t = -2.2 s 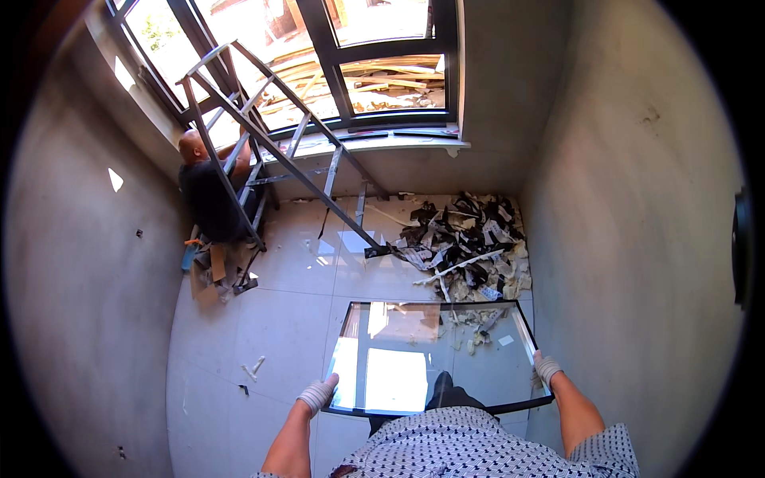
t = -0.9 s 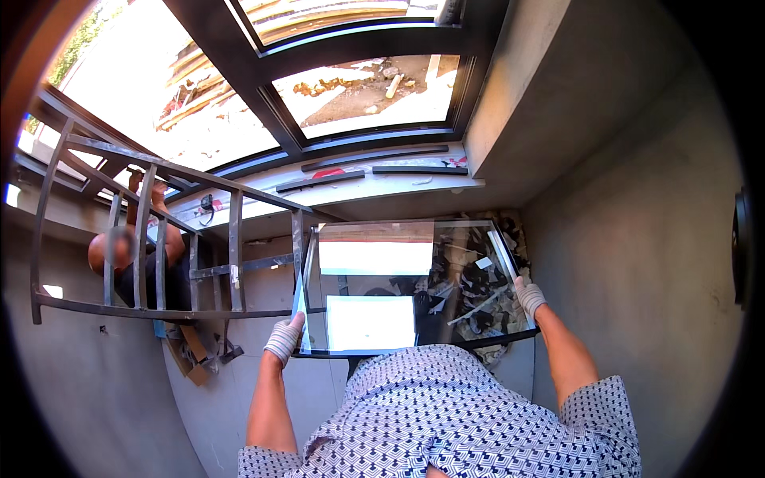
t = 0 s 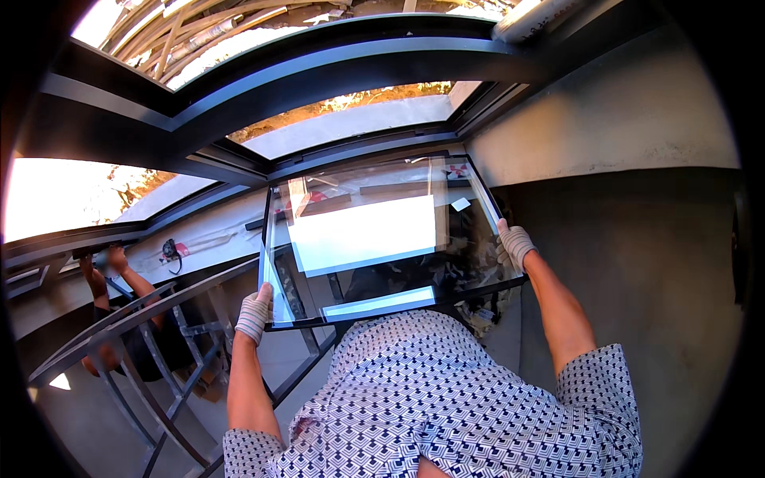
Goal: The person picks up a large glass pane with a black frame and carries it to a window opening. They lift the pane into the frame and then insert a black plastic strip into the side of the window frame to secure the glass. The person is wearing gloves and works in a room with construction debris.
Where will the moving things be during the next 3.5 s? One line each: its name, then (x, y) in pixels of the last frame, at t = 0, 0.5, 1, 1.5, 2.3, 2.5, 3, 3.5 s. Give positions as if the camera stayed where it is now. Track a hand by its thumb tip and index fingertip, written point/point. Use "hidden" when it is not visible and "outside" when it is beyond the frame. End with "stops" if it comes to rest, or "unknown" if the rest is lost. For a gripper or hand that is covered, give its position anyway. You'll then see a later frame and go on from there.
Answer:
black-edged glass pane: (382, 235) (378, 224) (381, 216) (378, 212) (368, 165) (360, 144) (346, 136) (367, 132)
left hand: (267, 281)/(271, 301) (259, 272)/(264, 291) (260, 265)/(266, 282) (250, 244)/(259, 261) (207, 192)/(224, 201) (194, 182)/(217, 179) (228, 162)/(241, 153) (280, 147)/(261, 124)
right hand: (499, 217)/(499, 240) (496, 206)/(496, 230) (498, 201)/(498, 224) (505, 188)/(503, 206) (543, 137)/(518, 144) (546, 129)/(516, 132) (510, 110)/(504, 106) (492, 113)/(488, 108)

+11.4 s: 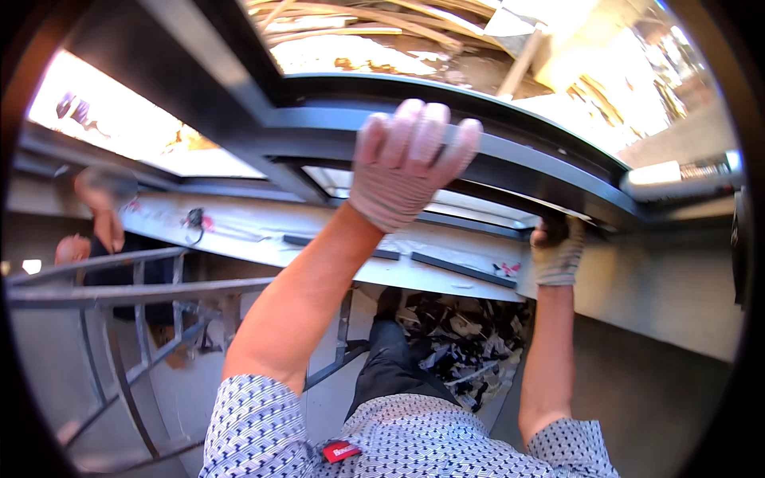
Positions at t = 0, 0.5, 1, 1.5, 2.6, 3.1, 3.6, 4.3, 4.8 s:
long black plastic strip: (460, 188) (494, 198) (489, 191) (426, 175) (425, 172) (435, 173) (446, 174) (465, 174) (475, 161)
left hand: (472, 167)/(466, 125) (466, 169)/(444, 110) (463, 167)/(440, 108) (389, 211)/(363, 189) (320, 166)/(337, 150) (317, 168)/(335, 151) (308, 162)/(340, 145) (385, 198)/(367, 179) (505, 188)/(551, 151)
right hand: (573, 211)/(561, 205) (559, 208)/(534, 200) (553, 200)/(532, 190) (561, 206)/(543, 191) (558, 210)/(540, 197) (571, 217)/(557, 201) (565, 220)/(558, 201) (566, 204)/(539, 199) (568, 202)/(542, 198)

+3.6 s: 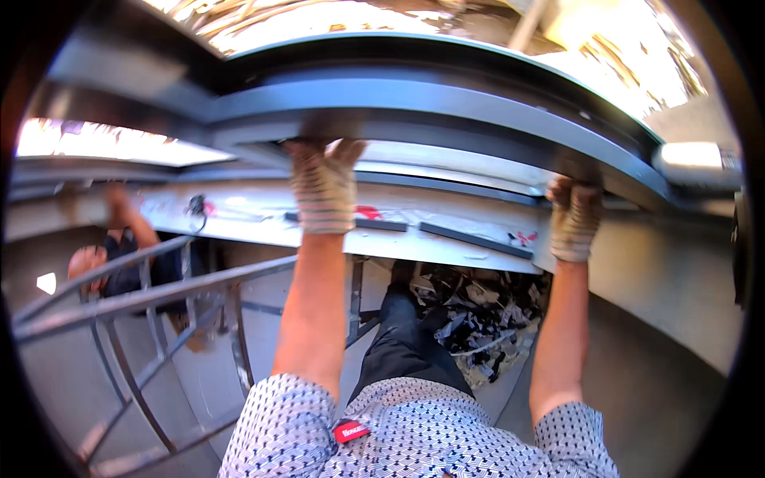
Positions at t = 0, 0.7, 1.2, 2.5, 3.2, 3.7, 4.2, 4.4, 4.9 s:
long black plastic strip: (448, 139) (512, 150) (516, 140) (568, 166) (569, 190) (431, 157) (393, 150) stops
left hand: (284, 145)/(322, 119) (365, 180)/(344, 159) (512, 158)/(567, 117) (531, 181)/(650, 244) (548, 205)/(662, 258) (593, 200)/(631, 216) (592, 188)/(619, 199) (580, 190)/(599, 191) (575, 199)/(592, 205)
right hand: (584, 193)/(575, 170) (585, 176)/(554, 169) (587, 174)/(557, 168) (645, 249)/(610, 238) (634, 243)/(616, 234) (518, 216)/(539, 209) (574, 189)/(643, 215) (566, 192)/(640, 203) (574, 186)/(625, 184)

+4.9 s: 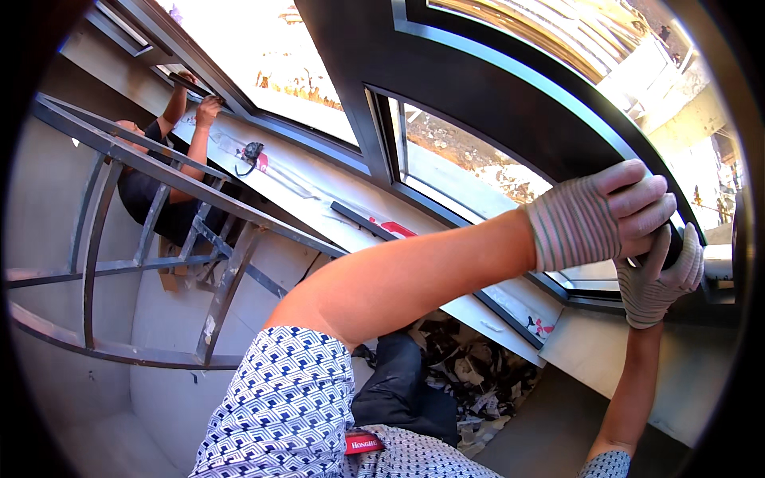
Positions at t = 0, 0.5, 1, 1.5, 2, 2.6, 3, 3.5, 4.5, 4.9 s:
left hand: (636, 223)/(649, 227) (381, 94)/(412, 102) (378, 107)/(402, 112) (486, 160)/(498, 157) (543, 199)/(539, 193) (542, 187)/(540, 182) (486, 105)/(528, 145) (515, 99)/(515, 132) (504, 137)/(510, 154) (439, 291)/(434, 296)
right hand: (629, 229)/(670, 220) (626, 236)/(671, 223) (619, 245)/(670, 231) (619, 243)/(669, 225) (617, 244)/(668, 225) (618, 243)/(666, 223) (609, 234)/(646, 222) (614, 235)/(626, 223) (505, 369)/(508, 367) (518, 336)/(510, 345)

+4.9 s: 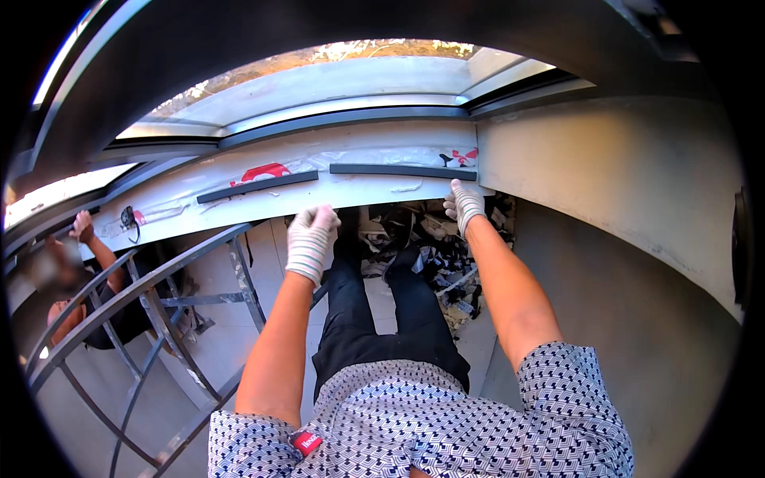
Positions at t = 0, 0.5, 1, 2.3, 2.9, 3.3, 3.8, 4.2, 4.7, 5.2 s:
short black plastic strip: (403, 171) (401, 170) (457, 178) (521, 89) (529, 82) (540, 87) (550, 91) (555, 93) (560, 101) (562, 99)
left hand: (327, 204)/(330, 208) (379, 240)/(374, 238) (422, 184)/(422, 146) (503, 98)/(478, 94) (505, 97)/(488, 94) (501, 91)/(488, 85) (506, 95)/(496, 89) (507, 97)/(502, 92) (528, 106)/(520, 101) (543, 109)/(533, 105)
right hand: (452, 178)/(451, 189) (458, 161)/(457, 169) (434, 182)/(454, 171) (477, 180)/(481, 173) (517, 126)/(524, 122) (546, 68)/(557, 86) (554, 81)/(556, 98) (558, 86)/(557, 97) (530, 108)/(530, 112) (519, 105)/(520, 112)

